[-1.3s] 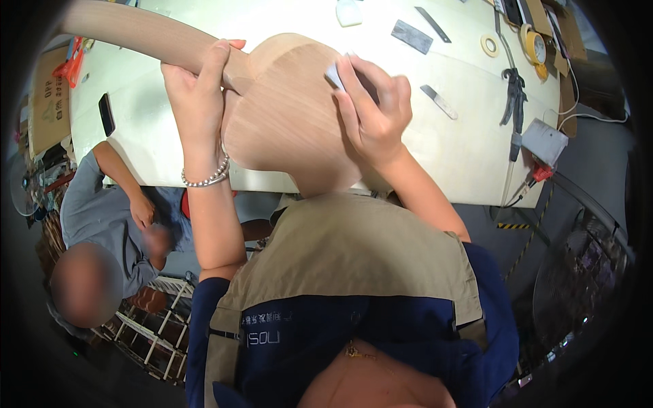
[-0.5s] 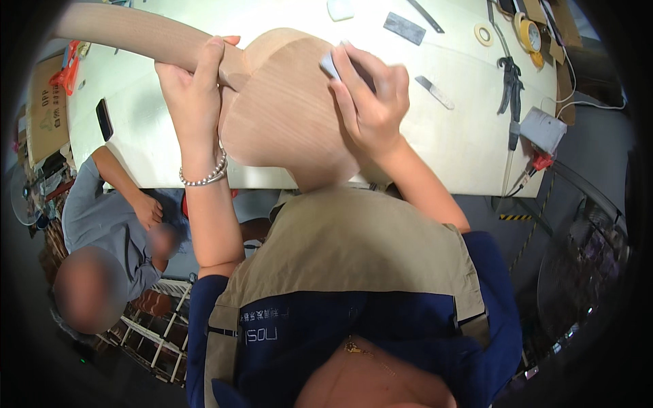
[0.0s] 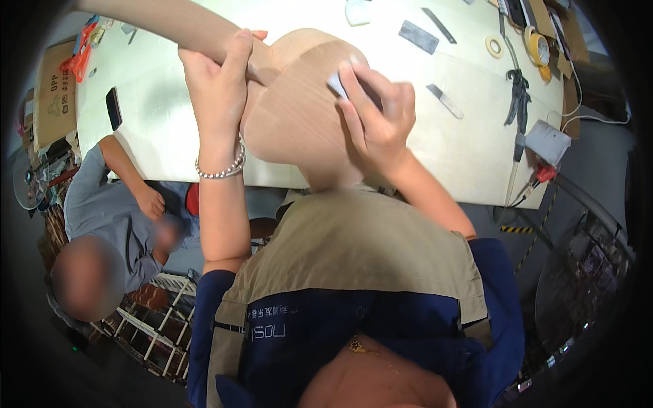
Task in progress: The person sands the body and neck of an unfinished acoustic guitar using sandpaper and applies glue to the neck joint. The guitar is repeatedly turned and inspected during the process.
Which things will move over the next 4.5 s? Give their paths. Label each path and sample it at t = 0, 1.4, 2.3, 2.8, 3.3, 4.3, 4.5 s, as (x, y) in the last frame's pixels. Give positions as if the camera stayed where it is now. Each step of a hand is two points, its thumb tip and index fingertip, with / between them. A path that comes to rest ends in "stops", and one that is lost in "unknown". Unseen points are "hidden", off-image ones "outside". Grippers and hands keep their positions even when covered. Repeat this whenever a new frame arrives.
unfinished wooden guitar: (296, 98) (296, 106) (323, 92) (320, 93) (315, 95) (309, 93) (309, 92)
gray sandpaper block: (351, 87) (315, 94) hidden hidden hidden hidden hidden
left hand: (247, 32)/(237, 29) (249, 32)/(227, 30) (167, 89)/(200, 67) (176, 78)/(205, 50) (172, 76)/(201, 43) (159, 83)/(195, 52) (154, 83)/(193, 50)
right hand: (339, 94)/(339, 67) (315, 114)/(309, 88) (462, 139)/(426, 100) (475, 146)/(443, 92) (493, 160)/(459, 86) (501, 145)/(466, 91) (502, 145)/(471, 92)

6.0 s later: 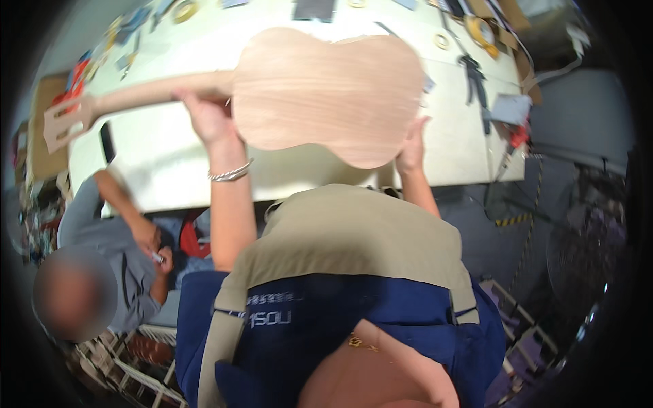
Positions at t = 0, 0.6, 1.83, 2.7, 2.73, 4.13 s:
unfinished wooden guitar: (311, 97) (344, 136) (335, 142) hidden hidden (340, 141)
gray sandpaper block: hidden (431, 68) (321, 119) (329, 121) (320, 115) (315, 90)
left hand: (175, 95)/(209, 71) (274, 120)/(262, 133) (246, 108)/(230, 93) unknown
right hand: (422, 117)/(402, 104) (421, 75)/(428, 67) (319, 129)/(304, 118) (322, 131)/(306, 118) (322, 132)/(306, 119) (312, 106)/(297, 88)

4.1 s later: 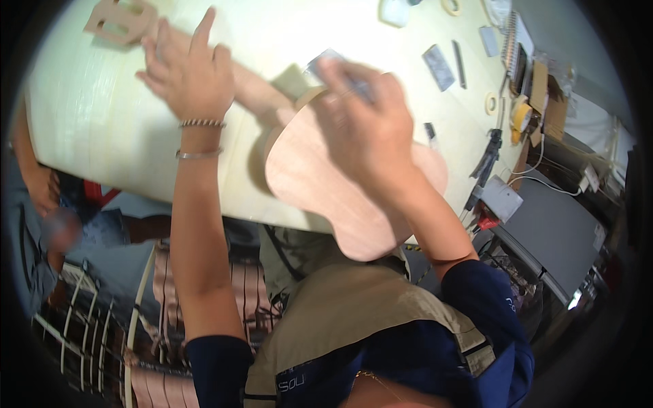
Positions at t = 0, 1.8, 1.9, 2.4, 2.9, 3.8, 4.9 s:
unfinished wooden guitar: (332, 163) (332, 163) (332, 163) (332, 162) (336, 182) (350, 190) (353, 188)
gray sandpaper block: (339, 76) (452, 94) stops
small white glue bottle: (394, 10) (415, 3) (428, 8) (407, 124) (375, 187) (407, 208) (416, 200)
left hand: (219, 44)/(219, 9) outside outside (211, 38)/(151, 31) (189, 15)/(109, 7) unknown
right hand: (329, 104)/(326, 66) (400, 13)/(409, 14) (414, 16)/(423, 15) (411, 132)/(412, 113) (384, 191)/(390, 170) (399, 208)/(405, 186) (401, 202)/(410, 185)

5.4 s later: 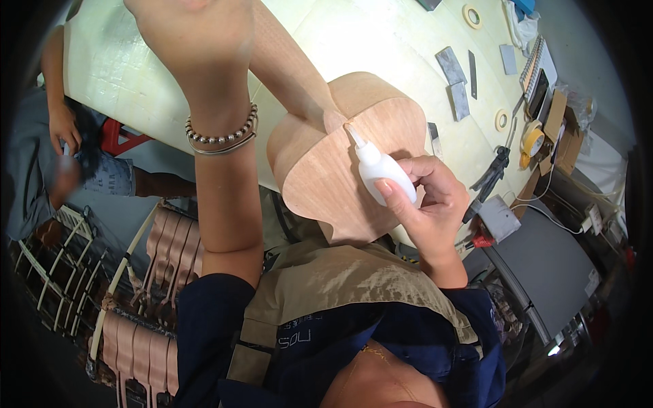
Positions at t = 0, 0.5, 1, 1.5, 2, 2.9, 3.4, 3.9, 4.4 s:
unfinished wooden guitar: (337, 153) (359, 143) (355, 140) (332, 135) (329, 143) (335, 152) (397, 183) (441, 270) (242, 156)
gray sandpaper block: (459, 101) (459, 101) (459, 101) (387, 113) (367, 108) (380, 137) (457, 110) (457, 110) (454, 106)
small white glue bottle: (382, 172) (465, 37) (455, 13) stops
left hand: outside outside (230, 4)/outside outside outside outside unknown
right hand: (379, 182)/(391, 167) (466, 45)/(464, 43) (458, 71)/(474, 72) (377, 132)/(399, 99) (360, 138)/(367, 107) (371, 157)/(382, 124) (457, 150)/(463, 126) (414, 159)/(413, 145) (436, 105)/(450, 97)

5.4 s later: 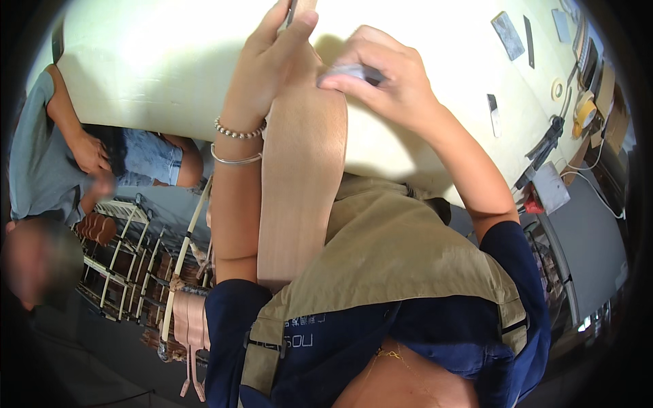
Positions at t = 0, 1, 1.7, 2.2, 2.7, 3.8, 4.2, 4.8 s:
unfinished wooden guitar: (304, 153) (305, 153) (302, 149) (298, 148) (424, 202) (484, 174) (496, 172) (512, 204)
gray sandpaper block: (353, 74) (354, 76) (350, 63) (458, 75) (543, 139) stops
right hand: (331, 84)/(342, 75) (333, 80)/(341, 64) (332, 80)/(340, 62) (431, 73)/(442, 60) (463, 197)/(437, 118) (465, 176)/(497, 150) (510, 203)/(516, 163) (529, 207)/(533, 174)

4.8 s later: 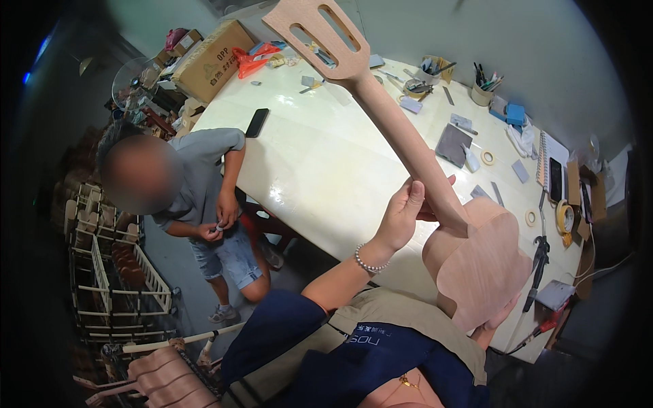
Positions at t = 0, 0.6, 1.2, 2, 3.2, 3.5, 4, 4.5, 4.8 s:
unfinished wooden guitar: (469, 243) (461, 252) (416, 223) (390, 267) (404, 251) stops
gray sandpaper block: (498, 229) (498, 229) (498, 229) (503, 242) (484, 215) stops
left hand: (418, 181)/(428, 156) (430, 202)/(436, 174) (373, 134)/(356, 115) (444, 245)/(447, 233) (438, 240)/(439, 233) stops
right hand: (519, 288)/(511, 264) (465, 264)/(446, 255) (463, 259)/(448, 257) (492, 252)/(499, 247) (471, 228)/(480, 214) stops

